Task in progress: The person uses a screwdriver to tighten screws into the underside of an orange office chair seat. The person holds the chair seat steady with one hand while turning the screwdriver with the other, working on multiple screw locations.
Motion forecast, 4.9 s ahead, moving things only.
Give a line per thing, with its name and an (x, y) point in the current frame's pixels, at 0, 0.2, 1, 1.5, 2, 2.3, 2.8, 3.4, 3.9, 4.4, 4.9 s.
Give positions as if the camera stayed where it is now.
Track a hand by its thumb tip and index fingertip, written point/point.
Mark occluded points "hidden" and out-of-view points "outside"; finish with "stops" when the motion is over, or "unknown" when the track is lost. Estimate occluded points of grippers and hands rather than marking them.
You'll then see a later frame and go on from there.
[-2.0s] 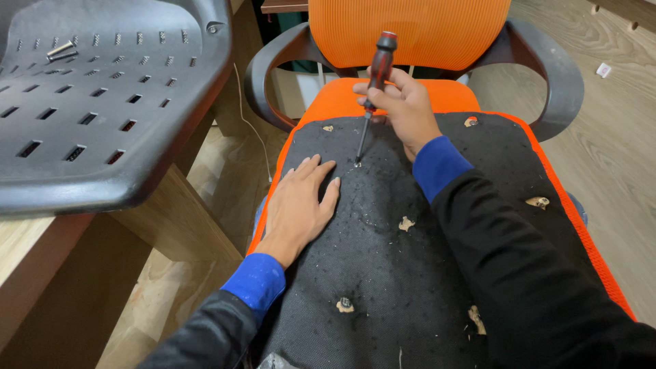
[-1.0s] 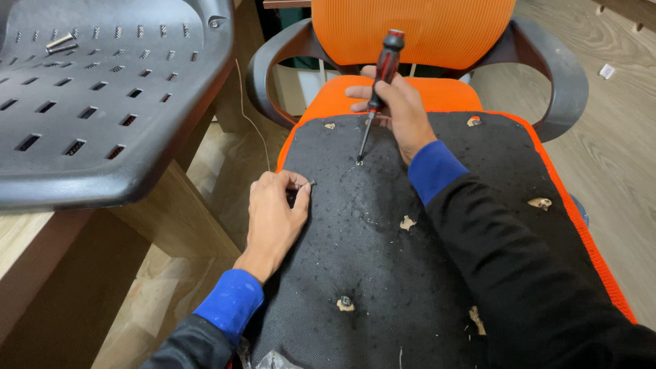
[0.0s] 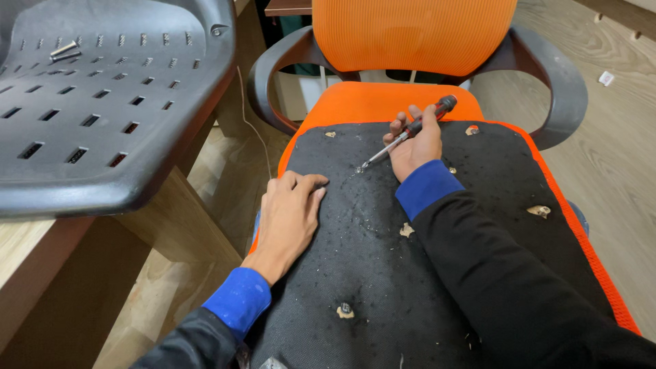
red and black screwdriver: (408, 132) (411, 130) (414, 136) (415, 135) (415, 133) (413, 133) (411, 134) (414, 140) (418, 145) (423, 139) (402, 115)
small dark screw: (325, 174) (326, 167) (328, 142) (338, 136) (341, 131) hidden hidden hidden hidden hidden hidden
left hand: (321, 191)/(325, 183) (325, 194)/(323, 189) (326, 145)/(321, 144) (338, 138)/(329, 134) (343, 137)/(336, 132) (337, 132)/(337, 126) (338, 140)/(333, 130) (341, 131)/(336, 129) (344, 124)/(337, 126) (343, 125)/(335, 123) (339, 127)/(336, 122)
right hand: (435, 108)/(414, 109) (436, 109)/(415, 113) (436, 114)/(417, 118) (435, 113)/(417, 118) (432, 112)/(418, 117) (430, 110)/(415, 116) (427, 111)/(414, 117) (431, 114)/(417, 122) (432, 119)/(419, 125) (437, 125)/(425, 118) (411, 100)/(404, 101)

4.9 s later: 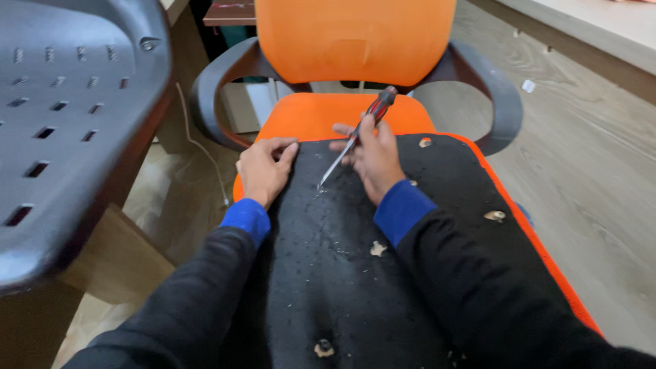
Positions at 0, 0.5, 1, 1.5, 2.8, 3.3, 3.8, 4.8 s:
red and black screwdriver: (360, 132) (324, 83) (321, 89) (309, 87) (310, 90) (289, 87) (287, 90) (280, 91)
right hand: (367, 117)/(360, 117) (317, 84)/(325, 66) (312, 96)/(322, 77) (302, 97)/(309, 74) (301, 100)/(313, 77) (283, 94)/(292, 28) (280, 95)/(279, 30) (272, 95)/(268, 29)

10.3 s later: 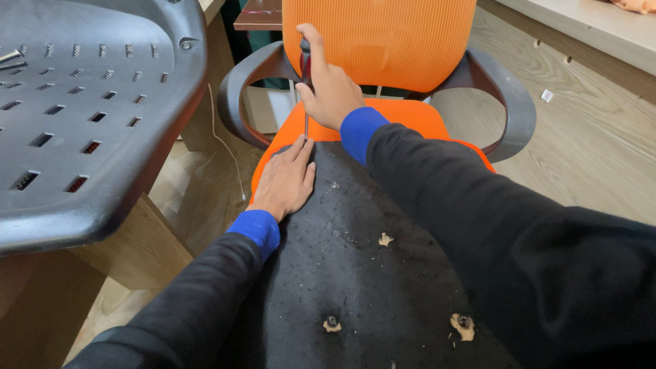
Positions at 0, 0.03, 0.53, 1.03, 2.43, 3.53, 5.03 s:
right hand: (303, 88)/(308, 30) (301, 89)/(307, 31) (294, 90)/(295, 31) (295, 91)/(294, 31) (291, 91)/(294, 30) (291, 84)/(294, 28) (297, 79)/(303, 23)

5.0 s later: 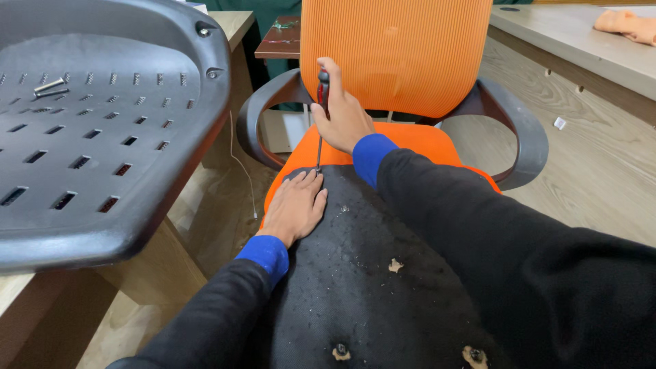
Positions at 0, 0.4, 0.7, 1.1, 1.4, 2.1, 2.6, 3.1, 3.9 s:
red and black screwdriver: (322, 116) (321, 115) (325, 117) (317, 115) (313, 115) (310, 117) (311, 116) (297, 117) (295, 118)
right hand: (312, 106)/(320, 55) (315, 115)/(317, 60) (318, 112)/(328, 60) (309, 108)/(316, 57) (304, 107)/(309, 59) (305, 112)/(305, 65) (307, 110)/(304, 61) (297, 117)/(283, 69) (287, 119)/(278, 74)

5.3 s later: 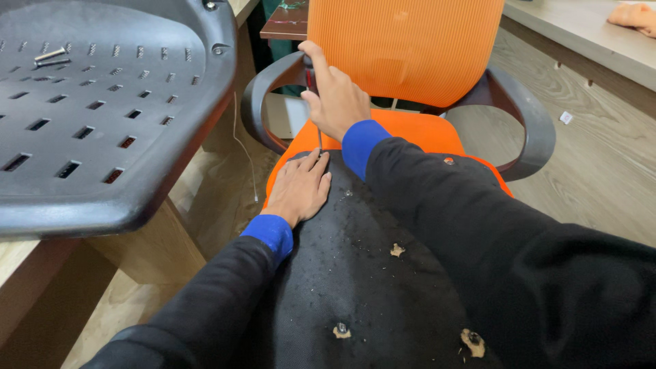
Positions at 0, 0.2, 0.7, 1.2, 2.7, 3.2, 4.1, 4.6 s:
red and black screwdriver: (314, 97) (313, 99) (314, 99) (319, 99) (329, 96) (325, 96) (335, 99) (328, 100)
left hand: (328, 176)/(325, 154) (328, 176)/(324, 154) (328, 176)/(323, 153) (328, 177)/(325, 159) (330, 175)/(325, 153) (329, 171)/(320, 153) (322, 79)/(327, 73) (340, 65)/(331, 56)
right hand: (307, 97)/(306, 47) (308, 94)/(305, 45) (308, 97)/(308, 42) (313, 96)/(317, 47) (311, 71)/(315, 67) (319, 65)/(321, 66) (328, 61)/(327, 65) (332, 72)/(323, 65)

